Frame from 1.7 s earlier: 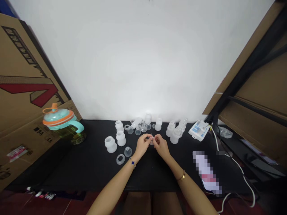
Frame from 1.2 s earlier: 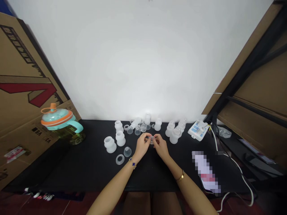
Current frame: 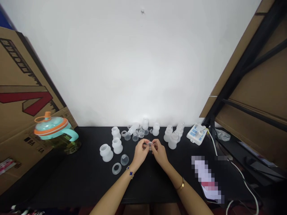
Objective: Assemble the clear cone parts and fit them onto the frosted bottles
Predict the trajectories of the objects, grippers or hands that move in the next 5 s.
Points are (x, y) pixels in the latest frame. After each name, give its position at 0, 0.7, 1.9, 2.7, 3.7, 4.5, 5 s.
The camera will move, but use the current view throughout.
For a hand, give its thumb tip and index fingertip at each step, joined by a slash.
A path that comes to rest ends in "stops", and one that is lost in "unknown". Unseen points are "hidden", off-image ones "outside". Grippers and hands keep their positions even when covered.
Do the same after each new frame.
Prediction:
right hand: (151, 144)/(152, 144) (150, 147)/(150, 146) (151, 145)/(150, 144) (147, 147)/(149, 145) (150, 148)/(148, 140) stops

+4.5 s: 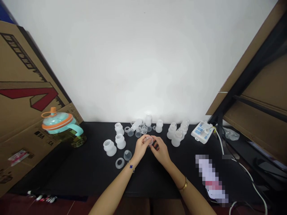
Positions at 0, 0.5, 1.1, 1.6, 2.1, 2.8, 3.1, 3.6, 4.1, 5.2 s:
right hand: (152, 146)/(150, 137) (152, 145)/(149, 138) (152, 143)/(150, 137) (153, 142)/(151, 140) (152, 145)/(150, 142) (155, 142)/(153, 139) stops

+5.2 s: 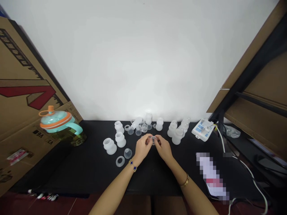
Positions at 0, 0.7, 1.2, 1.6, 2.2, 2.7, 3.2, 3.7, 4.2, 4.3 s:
right hand: (155, 139)/(153, 139) (156, 141)/(153, 139) (155, 142)/(153, 140) (155, 142)/(153, 139) (151, 143)/(150, 135) stops

